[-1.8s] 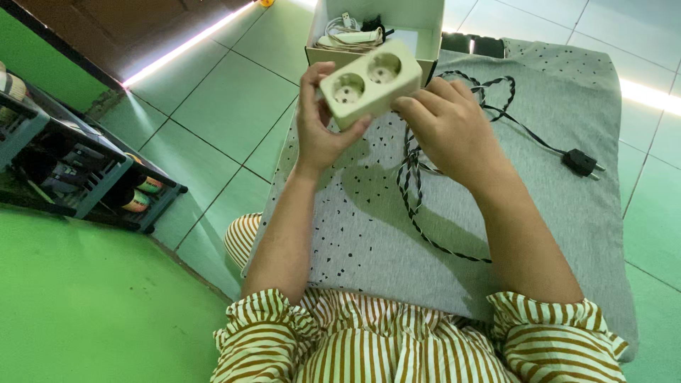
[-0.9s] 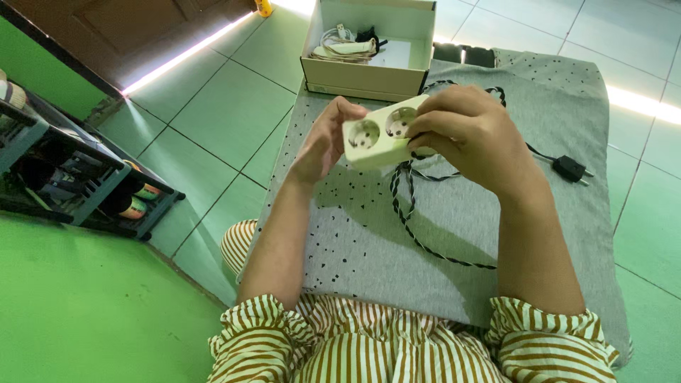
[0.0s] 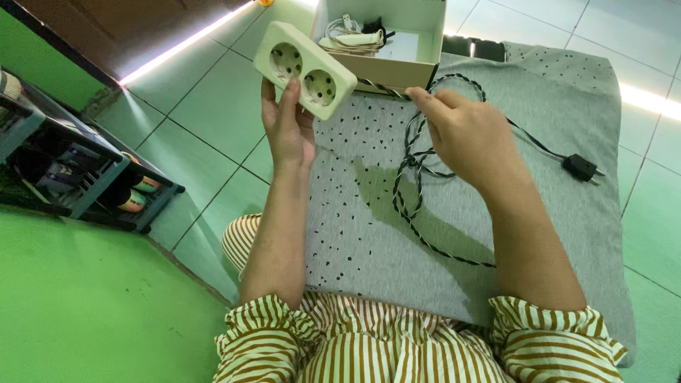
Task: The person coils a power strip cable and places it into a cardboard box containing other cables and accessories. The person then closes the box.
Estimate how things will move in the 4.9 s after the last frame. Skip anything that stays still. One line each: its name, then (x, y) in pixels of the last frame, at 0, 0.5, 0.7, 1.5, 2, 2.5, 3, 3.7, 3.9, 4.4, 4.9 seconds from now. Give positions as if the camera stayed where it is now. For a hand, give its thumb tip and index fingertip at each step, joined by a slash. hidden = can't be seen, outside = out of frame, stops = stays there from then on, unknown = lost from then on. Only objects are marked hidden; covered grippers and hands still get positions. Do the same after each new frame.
cream two-socket power strip with black-and-white twisted cord: (305, 70) (311, 73) (332, 84) (389, 156) (392, 160) (430, 136) (425, 130) (416, 138) (404, 143) (416, 140) (415, 133)
left hand: (295, 83)/(278, 63) (307, 82)/(274, 59) (336, 91)/(298, 62) (381, 163)/(395, 104) (376, 175)/(398, 104) (285, 185)/(216, 118) (268, 182)/(217, 123) (252, 135)/(202, 78) (278, 133)/(229, 79) (358, 168)/(316, 115) (404, 170)/(389, 80)
right hand: (426, 108)/(411, 95) (416, 120)/(421, 111) (404, 132)/(408, 125) (419, 149)/(425, 132) (390, 141)/(399, 88) (429, 110)/(436, 80) (426, 104)/(436, 72) (420, 114)/(430, 78) (404, 119)/(413, 85) (412, 120)/(424, 84) (415, 112)/(422, 84)

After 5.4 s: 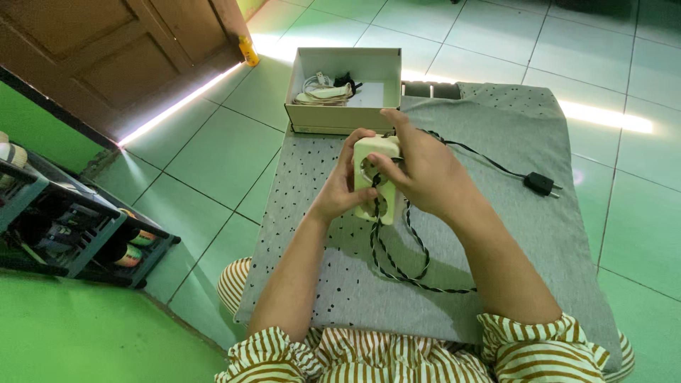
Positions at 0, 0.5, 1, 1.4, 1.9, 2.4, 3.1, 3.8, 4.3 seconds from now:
cream two-socket power strip with black-and-white twisted cord: (376, 179) (326, 141) (309, 139) (372, 174) (381, 194) (381, 199) (359, 207) (276, 139) (271, 136)
left hand: (378, 194)/(368, 132) (322, 134)/(303, 116) (304, 131)/(278, 121) (375, 169)/(360, 128) (385, 202)/(381, 138) (380, 210)/(385, 148) (339, 212)/(358, 150) (259, 152)/(263, 123) (261, 135)/(237, 124)
right hand: (371, 158)/(386, 110) (390, 172)/(399, 171) (392, 207)/(398, 204) (409, 168)/(402, 156) (411, 162)/(412, 148) (413, 157)/(412, 155) (393, 165)/(377, 152) (351, 181)/(343, 164) (386, 187)/(374, 174)

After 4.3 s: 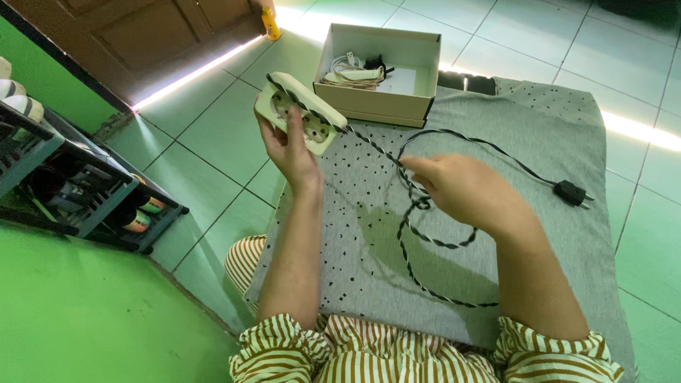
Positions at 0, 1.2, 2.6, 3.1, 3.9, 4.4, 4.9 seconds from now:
cream two-socket power strip with black-and-white twisted cord: (301, 113) (318, 116) (393, 201) (326, 149) (371, 156) (373, 204) (337, 130)
left hand: (291, 112)/(264, 98) (318, 113)/(275, 94) (397, 213)/(413, 163) (327, 145)/(318, 104) (380, 155)/(362, 116) (359, 223)/(381, 170) (314, 135)/(313, 95)
right hand: (416, 177)/(404, 163) (432, 180)/(405, 164) (439, 167)/(468, 157) (500, 121)/(506, 110) (419, 158)/(415, 140) (501, 94)/(505, 98) (408, 145)/(408, 135)

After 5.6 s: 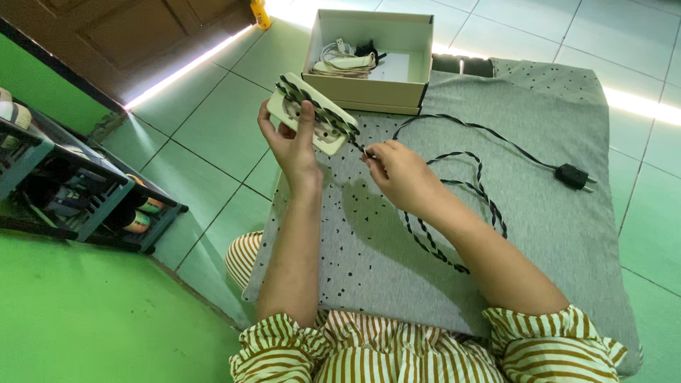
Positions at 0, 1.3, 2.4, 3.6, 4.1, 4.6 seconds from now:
cream two-socket power strip with black-and-white twisted cord: (312, 114) (383, 152) (379, 194) (296, 112) (318, 113) (372, 138)
left hand: (305, 105)/(272, 97) (395, 150)/(377, 104) (360, 211)/(384, 150) (292, 108)/(255, 92) (329, 110)/(283, 84) (391, 146)/(360, 96)
right hand: (368, 162)/(368, 156) (435, 126)/(429, 128) (422, 150)/(403, 139) (396, 182)/(369, 158) (414, 178)/(383, 163) (406, 153)/(407, 147)

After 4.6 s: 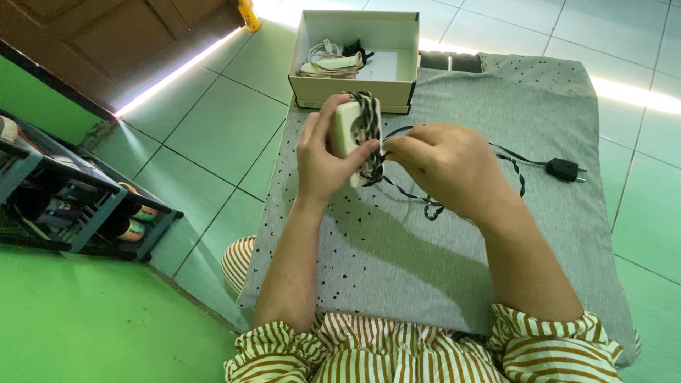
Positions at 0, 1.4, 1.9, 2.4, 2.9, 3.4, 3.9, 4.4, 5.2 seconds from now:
cream two-socket power strip with black-and-white twisted cord: (359, 139) (378, 193) (387, 200) (351, 173) (357, 166) (385, 203) (336, 135) (274, 115) (286, 114)
left hand: (378, 146)/(346, 97) (385, 206)/(394, 156) (384, 221)/(394, 159) (332, 190)/(336, 121) (346, 186)/(339, 115) (367, 228)/(383, 159) (328, 146)/(310, 96) (252, 114)/(248, 101) (271, 115)/(253, 111)
right hand: (392, 153)/(393, 148) (477, 120)/(481, 114) (457, 107)/(462, 99) (378, 146)/(367, 137) (393, 131)/(379, 105) (425, 108)/(411, 82) (386, 149)/(373, 122) (398, 186)/(389, 177) (388, 202)/(396, 204)

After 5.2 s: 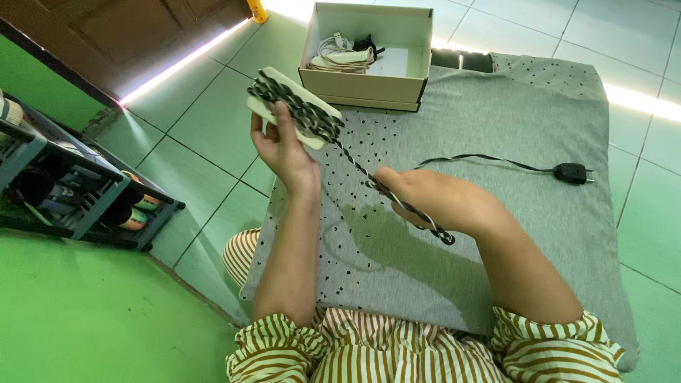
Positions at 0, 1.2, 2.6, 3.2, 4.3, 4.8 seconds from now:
cream two-socket power strip with black-and-white twisted cord: (295, 107) (348, 118) (416, 182) (407, 192) (367, 239) (370, 229)
left hand: (280, 108)/(260, 104) (360, 119)/(309, 91) (420, 209)/(422, 129) (408, 213)/(422, 151) (357, 264)/(405, 219) (354, 254)/(401, 198)
right hand: (395, 199)/(403, 201) (409, 182)/(407, 175) (436, 164)/(449, 173) (551, 110)/(550, 129) (605, 44)/(592, 76) (654, 47)/(633, 70)

